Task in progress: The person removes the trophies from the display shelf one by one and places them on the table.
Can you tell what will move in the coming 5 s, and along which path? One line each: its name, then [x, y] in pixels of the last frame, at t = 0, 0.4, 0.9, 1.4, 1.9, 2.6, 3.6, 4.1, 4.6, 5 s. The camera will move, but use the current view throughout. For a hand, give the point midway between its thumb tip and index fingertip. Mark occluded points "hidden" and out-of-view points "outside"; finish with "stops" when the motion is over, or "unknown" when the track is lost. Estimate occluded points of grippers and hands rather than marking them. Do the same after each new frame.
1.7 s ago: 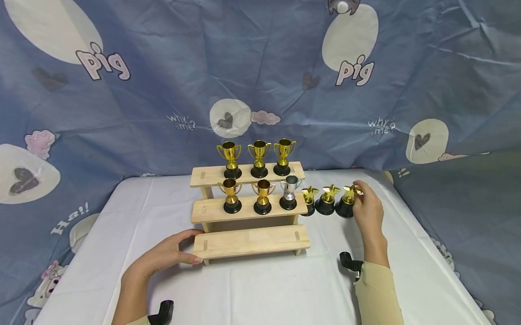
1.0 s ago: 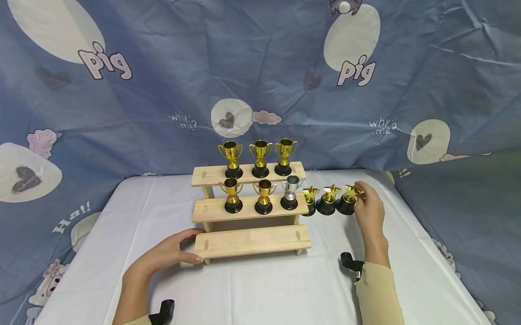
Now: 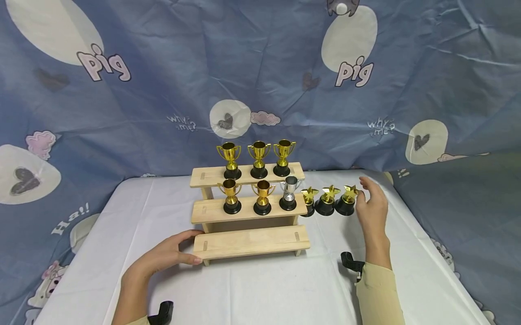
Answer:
right hand: [356, 184] [348, 183] [342, 179] [331, 178] [319, 178] [302, 182] [291, 187] stops

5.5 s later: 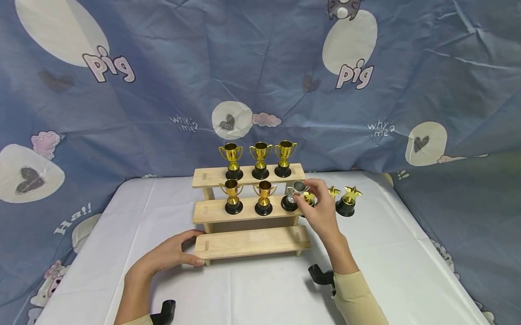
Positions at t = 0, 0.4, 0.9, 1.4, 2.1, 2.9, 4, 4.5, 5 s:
silver cup trophy: [293, 195] [301, 195] [311, 193] [322, 193] [316, 206] [314, 214] [312, 216] stops
right hand: [294, 191] [302, 188] [312, 186] [322, 186] [310, 199] [309, 207] [306, 208] [305, 202] [299, 192]

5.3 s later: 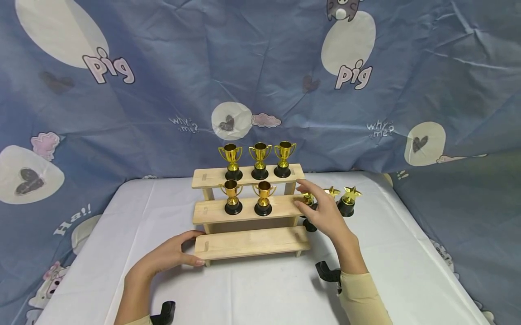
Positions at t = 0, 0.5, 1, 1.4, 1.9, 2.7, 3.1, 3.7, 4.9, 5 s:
bronze cup trophy: [264, 198] [264, 198] [264, 198] [264, 198] [264, 198] [263, 200] [264, 202] [271, 200] [301, 196] [302, 196]
right hand: [291, 191] [285, 191] [275, 191] [269, 191] [263, 195] [261, 198] [263, 199] [271, 197] [302, 188] [304, 188]

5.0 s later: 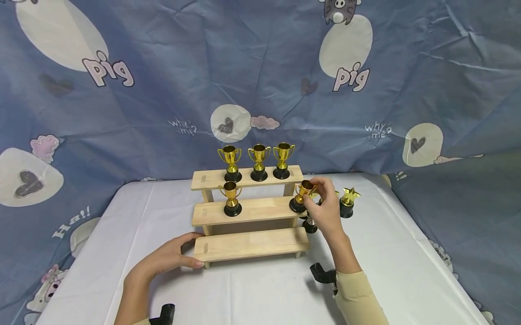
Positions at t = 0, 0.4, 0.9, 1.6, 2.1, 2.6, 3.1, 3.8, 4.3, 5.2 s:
bronze cup trophy: [301, 197] [306, 195] [310, 194] [315, 194] [327, 192] [336, 194] [338, 199] [330, 215] stops
right hand: [303, 189] [307, 187] [312, 187] [316, 187] [329, 185] [339, 187] [334, 188] [327, 207] stops

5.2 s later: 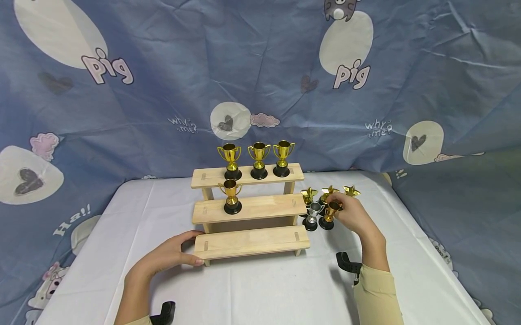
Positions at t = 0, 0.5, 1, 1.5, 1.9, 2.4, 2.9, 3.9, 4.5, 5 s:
right hand: [327, 208] [326, 205] [329, 202] [318, 194] [304, 192] [295, 194] [289, 195] [269, 202] [256, 199] [250, 200]

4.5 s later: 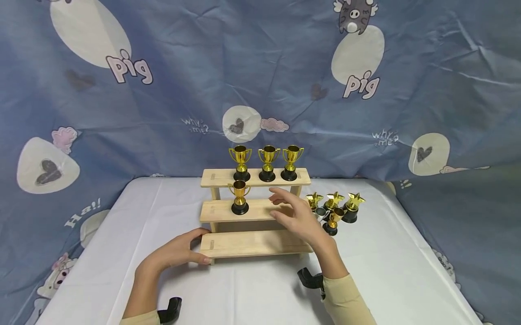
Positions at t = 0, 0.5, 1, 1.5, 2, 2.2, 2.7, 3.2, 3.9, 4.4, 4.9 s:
bronze cup trophy: [239, 197] [239, 197] [239, 197] [239, 197] [239, 197] [238, 197] [239, 198] [240, 199] [248, 202] [260, 201] [277, 201]
right hand: [264, 201] [258, 201] [248, 196] [239, 194] [237, 194] [236, 194] [233, 194] [233, 195] [246, 195] [259, 194] [277, 192]

